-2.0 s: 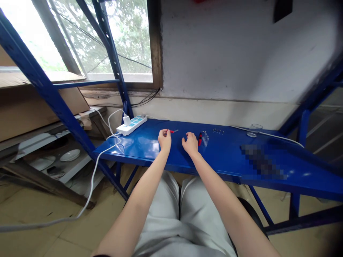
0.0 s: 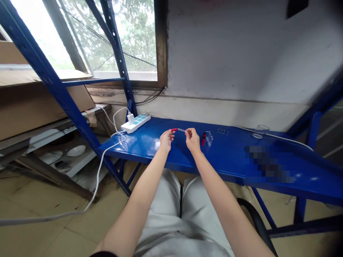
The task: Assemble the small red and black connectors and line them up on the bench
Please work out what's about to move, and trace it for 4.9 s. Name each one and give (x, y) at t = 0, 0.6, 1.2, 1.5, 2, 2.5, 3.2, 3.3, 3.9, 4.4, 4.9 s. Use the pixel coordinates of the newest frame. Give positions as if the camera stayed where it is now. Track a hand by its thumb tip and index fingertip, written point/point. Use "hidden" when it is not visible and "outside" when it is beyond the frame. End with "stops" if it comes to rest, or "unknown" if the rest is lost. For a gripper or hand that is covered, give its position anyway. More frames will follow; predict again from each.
red connector cap: (174, 131) (181, 133) (182, 130) (177, 132) stops
clear connector body: (182, 130) (184, 133) (185, 132) hidden hidden hidden (176, 135) stops
clear connector body: hidden hidden hidden hidden (215, 128) (215, 144) (212, 144) (212, 144) (212, 144) (206, 140) (207, 142)
left hand: (172, 130)/(172, 131) (178, 131)/(178, 132) (185, 131)/(184, 135) (179, 134)/(177, 136) (177, 136)/(176, 137) (178, 133)/(174, 131) (202, 143)/(204, 138) (202, 143)/(205, 138) (200, 139)/(200, 138) (200, 138)/(200, 137) (204, 143)/(207, 138)
right hand: (187, 131)/(186, 132) (185, 132)/(184, 133) (187, 132)/(186, 129) (190, 132)/(187, 128) (217, 128)/(215, 123) (215, 146)/(213, 145) (209, 145)/(211, 146) (209, 145)/(211, 146) (209, 145)/(211, 146) (204, 145)/(206, 146) (204, 144)/(206, 145)

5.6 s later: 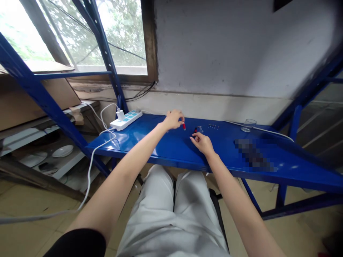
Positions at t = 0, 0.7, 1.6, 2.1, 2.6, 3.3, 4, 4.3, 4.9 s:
red connector cap: (184, 126) (172, 129) stops
black connector cap: (194, 134) (194, 134) (194, 134) (194, 134) (192, 133) (188, 131) (189, 132) (190, 131) (193, 134)
clear connector body: (185, 130) hidden hidden hidden (171, 131) stops
clear connector body: hidden hidden (202, 132) (205, 137) (202, 137) (200, 135) (196, 136) stops
left hand: (183, 123)/(182, 123) (172, 126)/(172, 126) (171, 125)/(172, 126) (174, 123)/(174, 122) (192, 138)/(197, 130) (186, 132)/(186, 132) (186, 132)/(187, 132) (188, 132)/(189, 129) (192, 136)/(195, 130)
right hand: (192, 138)/(192, 137) (192, 137)/(192, 139) (202, 132)/(203, 133) (204, 138)/(206, 136) (200, 138)/(202, 138) (199, 137)/(200, 139) (197, 137)/(197, 139) stops

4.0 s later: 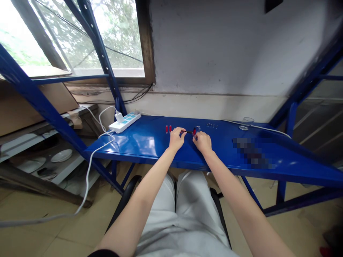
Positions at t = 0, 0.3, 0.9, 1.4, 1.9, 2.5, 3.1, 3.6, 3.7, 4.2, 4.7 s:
black connector cap: (188, 132) (189, 132) (192, 134) (190, 135) (186, 124) (174, 129) stops
clear connector body: (195, 136) (194, 136) (194, 136) (192, 136) (187, 128) (174, 132) stops
left hand: (185, 132)/(186, 132) (187, 132)/(188, 130) (191, 136)/(194, 131) (189, 135)/(190, 134) (184, 122)/(184, 121) (174, 127)/(174, 126) (173, 126)/(173, 127) (174, 126)/(173, 126) (174, 126)/(173, 126) (190, 134)/(194, 128) (192, 134)/(192, 133)
right hand: (195, 137)/(196, 139) (195, 137)/(195, 139) (194, 136)/(195, 138) (193, 136)/(193, 138) (191, 136)/(192, 135) (192, 135)/(193, 139) (194, 135)/(194, 138) (202, 134)/(202, 137) (202, 135)/(202, 138) (200, 137)/(200, 137) (198, 136)/(199, 135)

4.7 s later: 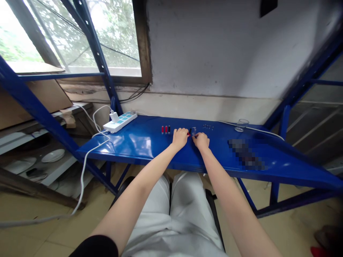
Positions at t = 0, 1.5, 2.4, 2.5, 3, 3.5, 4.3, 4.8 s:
red connector cap: (189, 133) (189, 136) (175, 129) stops
black connector cap: hidden (190, 131) (190, 131) (190, 131) (190, 131) (190, 131) (191, 131) (182, 133)
clear connector body: (195, 136) (191, 137) (180, 135) (179, 135) (173, 133) (173, 133) (173, 132) hidden
left hand: (188, 135)/(188, 134) (186, 135)/(187, 134) (175, 127)/(175, 127) (174, 127)/(175, 127) (172, 126)/(173, 127) (173, 127)/(173, 127) (188, 134)/(191, 130) (182, 134)/(182, 133)
right hand: (194, 137)/(195, 136) (191, 138)/(191, 140) (189, 137)/(188, 139) (189, 137)/(188, 139) (190, 137)/(189, 139) (195, 138)/(194, 139) (191, 137)/(191, 135) (189, 136)/(190, 133)

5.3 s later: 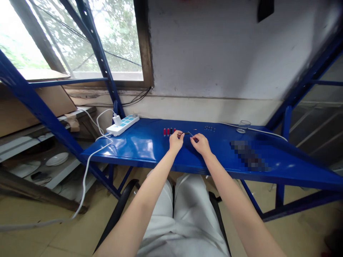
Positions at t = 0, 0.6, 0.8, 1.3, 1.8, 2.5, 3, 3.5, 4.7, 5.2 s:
clear connector body: (190, 134) (189, 136) (189, 136) (190, 137) (192, 134) (194, 134) hidden hidden (179, 136) (179, 136)
left hand: (183, 134)/(183, 134) (179, 133)/(179, 132) (180, 132)/(180, 130) (186, 134)/(188, 129) (185, 132)/(185, 133) (188, 133)/(187, 135) (181, 132)/(181, 130) (169, 132)/(171, 132) (169, 130)/(172, 137) (168, 130)/(171, 137)
right hand: (192, 138)/(192, 141) (190, 139)/(191, 143) (190, 139)/(190, 143) (190, 138)/(189, 140) (194, 135)/(192, 135) (196, 135)/(194, 132) (187, 138)/(187, 137) (178, 135)/(179, 135) (186, 140)/(184, 141) (183, 139)/(182, 139)

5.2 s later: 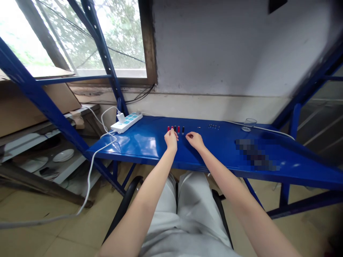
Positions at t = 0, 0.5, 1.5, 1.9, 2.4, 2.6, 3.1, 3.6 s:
black connector cap: (183, 129) (183, 130) (190, 133) (189, 132) (190, 132) (190, 133) (187, 134) (187, 133)
clear connector body: (183, 133) (186, 134) (192, 134) (192, 132) (193, 132) (193, 133) stops
left hand: (173, 128)/(175, 135) (173, 128)/(176, 135) (188, 134)/(188, 132) (185, 133)/(187, 131) (187, 133)/(188, 131) (186, 133)/(187, 132) (183, 131)/(185, 137) (183, 130)/(184, 138)
right hand: (187, 136)/(186, 137) (182, 134)/(183, 134) (193, 135)/(190, 133) (196, 131)/(192, 127) (196, 129)/(194, 136) (196, 129)/(194, 136) (193, 130)/(192, 138) (193, 131)/(191, 136)

